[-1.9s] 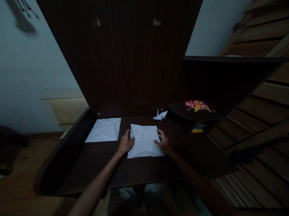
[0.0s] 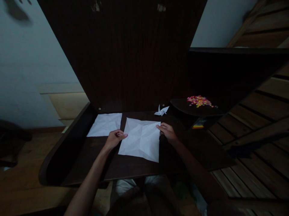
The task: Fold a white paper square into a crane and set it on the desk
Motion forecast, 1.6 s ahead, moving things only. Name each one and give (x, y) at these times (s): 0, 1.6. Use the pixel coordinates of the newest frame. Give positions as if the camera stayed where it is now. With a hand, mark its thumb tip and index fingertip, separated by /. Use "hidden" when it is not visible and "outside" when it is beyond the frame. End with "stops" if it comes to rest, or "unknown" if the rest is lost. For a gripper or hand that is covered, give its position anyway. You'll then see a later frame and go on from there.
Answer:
creased white paper square: (141, 139) (101, 109)
left hand: (129, 135)/(124, 136) (85, 114)/(82, 117)
right hand: (156, 126)/(159, 129) (148, 134)/(151, 140)

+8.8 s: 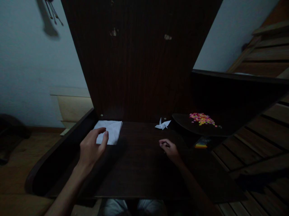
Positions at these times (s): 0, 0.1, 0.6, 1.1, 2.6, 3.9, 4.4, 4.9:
white origami paper crane: (163, 125) (163, 125) (162, 125) (161, 126) (139, 146) (135, 141) (134, 144) (136, 144)
left hand: (106, 134)/(104, 128) (105, 133)/(103, 129) (113, 136)/(104, 130) (113, 135)/(106, 129) (137, 143)/(134, 145) (125, 139)/(125, 137) (122, 137)/(122, 136) (126, 138)/(124, 137)
right hand: (161, 144)/(159, 143) (163, 137)/(163, 134) (162, 128)/(165, 123) (163, 128)/(162, 128) (143, 145)/(142, 143) (145, 147)/(146, 147) (142, 151)/(144, 147) (142, 148)/(141, 146)

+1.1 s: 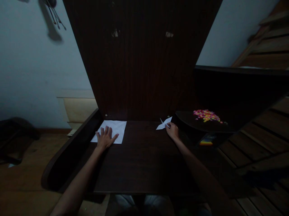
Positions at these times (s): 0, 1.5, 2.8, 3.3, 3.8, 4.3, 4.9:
white origami paper crane: (164, 124) (144, 144) (140, 139) (139, 141) (141, 142) (146, 143) (147, 149)
left hand: (118, 134)/(111, 128) (142, 141)/(139, 143) (130, 137)/(130, 135) (128, 135)/(127, 135) (131, 137)/(129, 135) (131, 139)/(123, 132) (143, 143)/(143, 147)
right hand: (167, 126)/(166, 126) (148, 143)/(147, 141) (150, 144)/(151, 144) (147, 148)/(149, 145) (147, 145)/(146, 144) (148, 143)/(148, 141) (146, 146)/(146, 143)

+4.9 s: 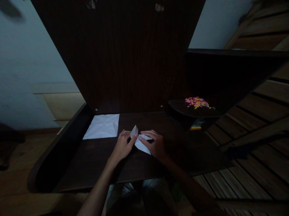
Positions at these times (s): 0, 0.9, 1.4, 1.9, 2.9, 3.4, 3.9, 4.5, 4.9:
white origami paper crane: (140, 140) (138, 139) (131, 134) (130, 133) (138, 136) (139, 137) (141, 137) (139, 134) (140, 130)
left hand: (137, 135)/(137, 139) (133, 134)/(137, 137) (126, 129)/(134, 127) (127, 129)/(133, 126) (137, 133)/(139, 133) (144, 140)/(143, 134) (142, 139)/(139, 128) (138, 135)/(131, 129) (136, 134)/(135, 132)
right hand: (140, 138)/(139, 135) (146, 133)/(147, 137) (141, 136)/(144, 139) (140, 138)/(141, 138) (141, 133)/(142, 133) (145, 132)/(145, 134) (146, 132)/(144, 132) (146, 131)/(149, 128) (146, 133)/(144, 131)

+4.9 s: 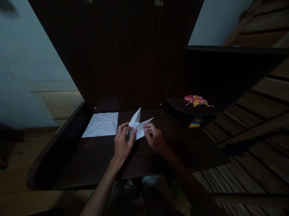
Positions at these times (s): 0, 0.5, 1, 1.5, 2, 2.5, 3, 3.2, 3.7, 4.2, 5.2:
white origami paper crane: (139, 127) (140, 128) (139, 133) (140, 134) (141, 139) (139, 137) (138, 139) (139, 141) (139, 146) (144, 143) (145, 135)
left hand: (135, 131)/(134, 129) (135, 132)/(136, 129) (133, 130)/(132, 123) (134, 131)/(133, 126) unknown
right hand: (145, 131)/(143, 129) (144, 137)/(140, 138) (143, 134)/(148, 121) (142, 137)/(149, 123) (141, 141)/(149, 129) (141, 141)/(148, 135) (142, 140)/(146, 139) (143, 138)/(146, 138) (144, 140)/(145, 141) (147, 137)/(147, 140) (147, 134)/(148, 129)

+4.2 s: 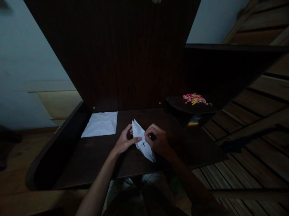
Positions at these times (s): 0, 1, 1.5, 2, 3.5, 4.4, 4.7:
white origami paper crane: (143, 142) (144, 134) (143, 133) (144, 130) (140, 125) (137, 124) (137, 124)
left hand: (141, 139)/(139, 129) (140, 133)/(138, 129) (144, 136)/(141, 128) (139, 133)/(139, 131) (137, 127)/(132, 121) (135, 127)/(135, 127) (136, 129)/(134, 128)
right hand: (146, 135)/(146, 138) (146, 133)/(148, 128) (149, 132)/(149, 133) (148, 132)/(146, 133) (148, 120)/(146, 122) (149, 126)/(145, 121) (151, 124)/(146, 120)

